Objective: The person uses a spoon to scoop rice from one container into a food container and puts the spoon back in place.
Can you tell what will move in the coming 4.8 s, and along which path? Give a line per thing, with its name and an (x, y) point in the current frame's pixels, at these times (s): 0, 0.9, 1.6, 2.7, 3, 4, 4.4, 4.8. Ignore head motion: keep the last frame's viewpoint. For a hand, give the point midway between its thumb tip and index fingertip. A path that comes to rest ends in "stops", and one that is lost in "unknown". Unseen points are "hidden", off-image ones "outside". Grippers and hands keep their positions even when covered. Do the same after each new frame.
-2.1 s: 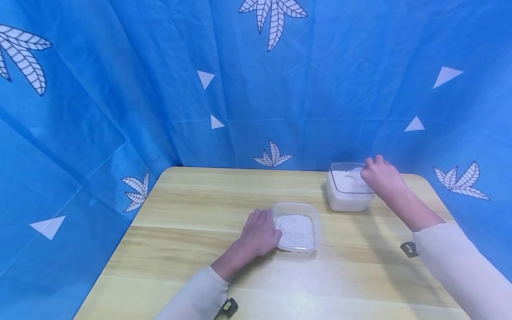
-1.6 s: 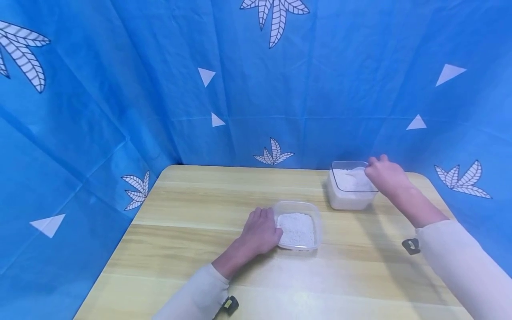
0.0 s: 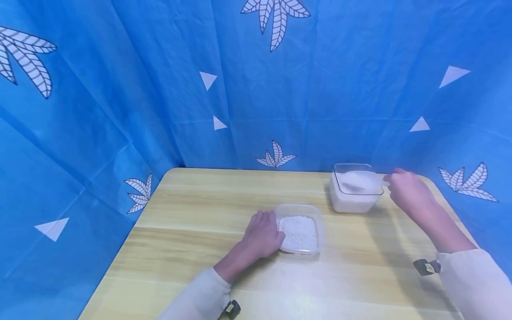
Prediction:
translucent plastic scoop: (364, 181) (364, 182) (355, 186) (327, 207) (321, 212) (308, 216) stops
right hand: (388, 185) (387, 188) (376, 192) (345, 211) (340, 216) (330, 220) stops

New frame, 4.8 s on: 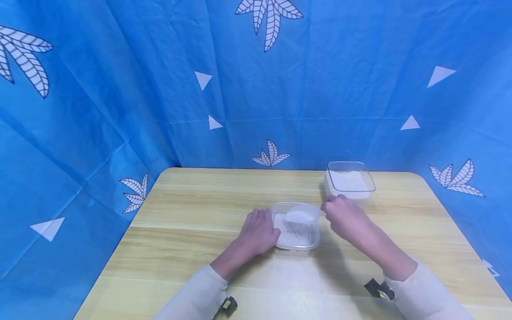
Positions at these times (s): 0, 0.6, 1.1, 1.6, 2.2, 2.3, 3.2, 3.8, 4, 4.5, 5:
translucent plastic scoop: (304, 214) (309, 214) (313, 214) (322, 210) (343, 182) (349, 179) (371, 172) (366, 176) (363, 178) (356, 179) (357, 178)
right hand: (326, 214) (332, 210) (337, 209) (346, 209) (372, 182) (376, 179) (397, 172) (384, 173) (379, 175) (371, 180) (375, 180)

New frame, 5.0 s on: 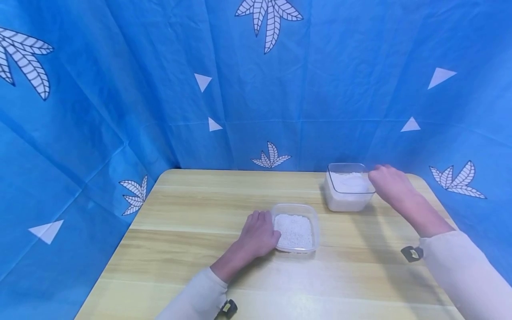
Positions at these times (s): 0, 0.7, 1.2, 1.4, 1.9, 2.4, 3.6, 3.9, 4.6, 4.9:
translucent plastic scoop: (358, 180) (358, 183) (358, 182) (358, 182) (358, 182) (350, 184) (336, 210) (335, 213) (337, 215) (337, 217)
right hand: (376, 182) (380, 187) (380, 189) (381, 190) (380, 187) (371, 192) (356, 212) (357, 215) (359, 218) (359, 219)

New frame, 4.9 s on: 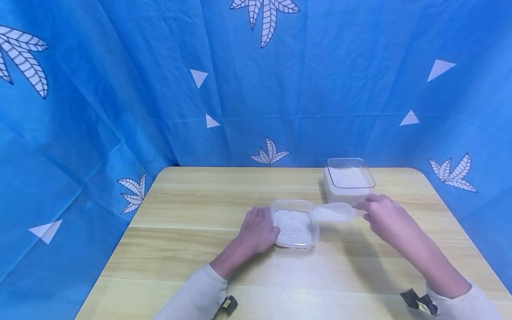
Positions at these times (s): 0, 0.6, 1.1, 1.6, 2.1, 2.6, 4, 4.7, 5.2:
translucent plastic scoop: (337, 212) (335, 217) (334, 220) (331, 210) (325, 206) (318, 209) (356, 166) (365, 168) (358, 171)
right hand: (359, 214) (359, 219) (358, 219) (357, 207) (348, 205) (342, 204) (383, 167) (385, 166) (371, 167)

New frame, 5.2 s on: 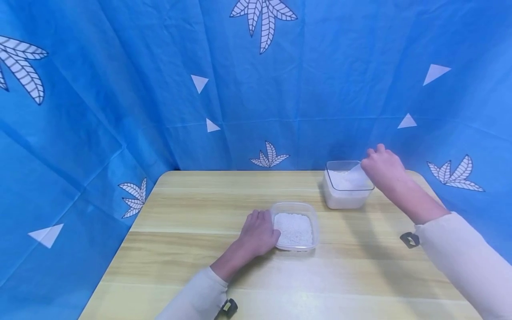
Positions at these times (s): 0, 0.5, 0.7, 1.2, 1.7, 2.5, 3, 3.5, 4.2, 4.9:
translucent plastic scoop: (358, 173) (354, 177) (353, 178) (354, 178) (356, 179) (356, 180) (356, 179) (356, 180) (355, 181) (346, 195)
right hand: (370, 169) (366, 176) (365, 177) (367, 177) (374, 178) (377, 180) (379, 180) (380, 181) (377, 186) (366, 198)

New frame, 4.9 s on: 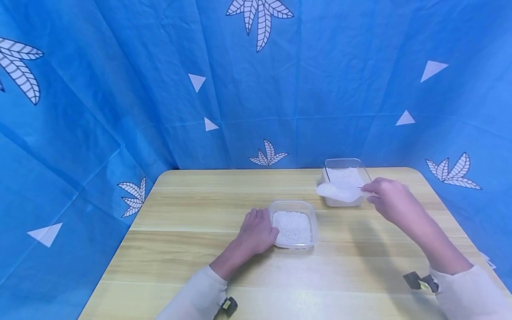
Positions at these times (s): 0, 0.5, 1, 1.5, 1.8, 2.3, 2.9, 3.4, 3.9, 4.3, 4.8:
translucent plastic scoop: (343, 192) (334, 203) (326, 212) (321, 217) (320, 219) stops
right hand: (363, 195) (354, 204) (346, 213) (343, 216) (343, 217) (342, 217) (344, 216) (346, 215) (345, 216) (344, 215) (342, 212)

